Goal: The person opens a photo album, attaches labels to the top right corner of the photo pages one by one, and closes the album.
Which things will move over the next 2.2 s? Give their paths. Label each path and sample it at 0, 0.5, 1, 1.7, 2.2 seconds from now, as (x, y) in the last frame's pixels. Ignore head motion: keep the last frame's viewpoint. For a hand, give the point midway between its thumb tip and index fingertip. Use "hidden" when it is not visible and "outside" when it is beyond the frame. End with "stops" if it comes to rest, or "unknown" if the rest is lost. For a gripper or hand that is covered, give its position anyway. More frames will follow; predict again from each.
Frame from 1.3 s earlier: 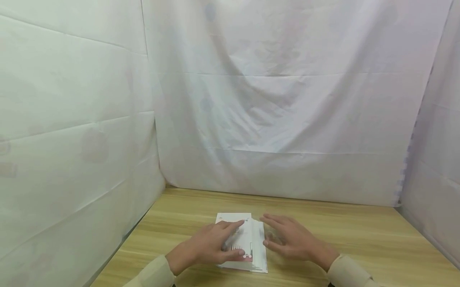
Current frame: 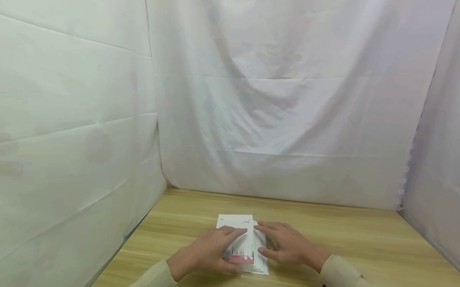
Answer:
left hand: (245, 252) (243, 251) (243, 248) (242, 245) (235, 238)

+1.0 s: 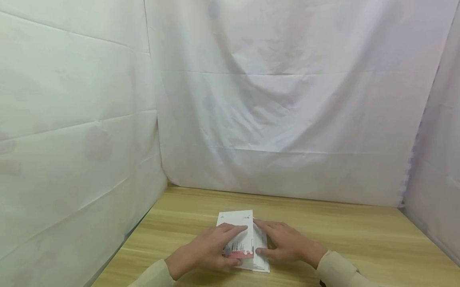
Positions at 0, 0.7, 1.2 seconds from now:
left hand: (244, 247) (243, 243) (236, 237)

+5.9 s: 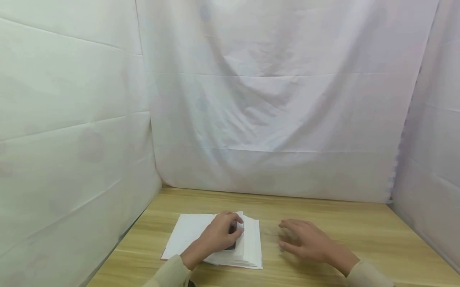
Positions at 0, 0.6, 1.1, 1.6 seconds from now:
left hand: (243, 230) (255, 231) (263, 235) (264, 241)
right hand: (281, 236) (291, 240) (294, 240) (296, 240)

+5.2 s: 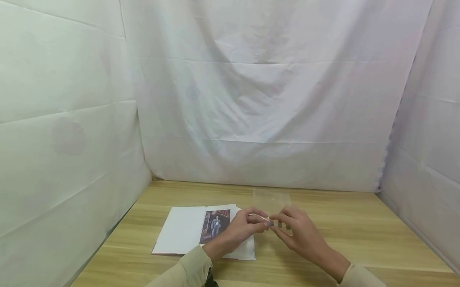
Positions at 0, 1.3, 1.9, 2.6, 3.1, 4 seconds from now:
clear plastic label sheet: (272, 207) (269, 208) (263, 209) (271, 229) (272, 233) (272, 233)
left hand: (269, 223) (267, 223) (265, 225) (269, 237) (265, 235) (255, 236)

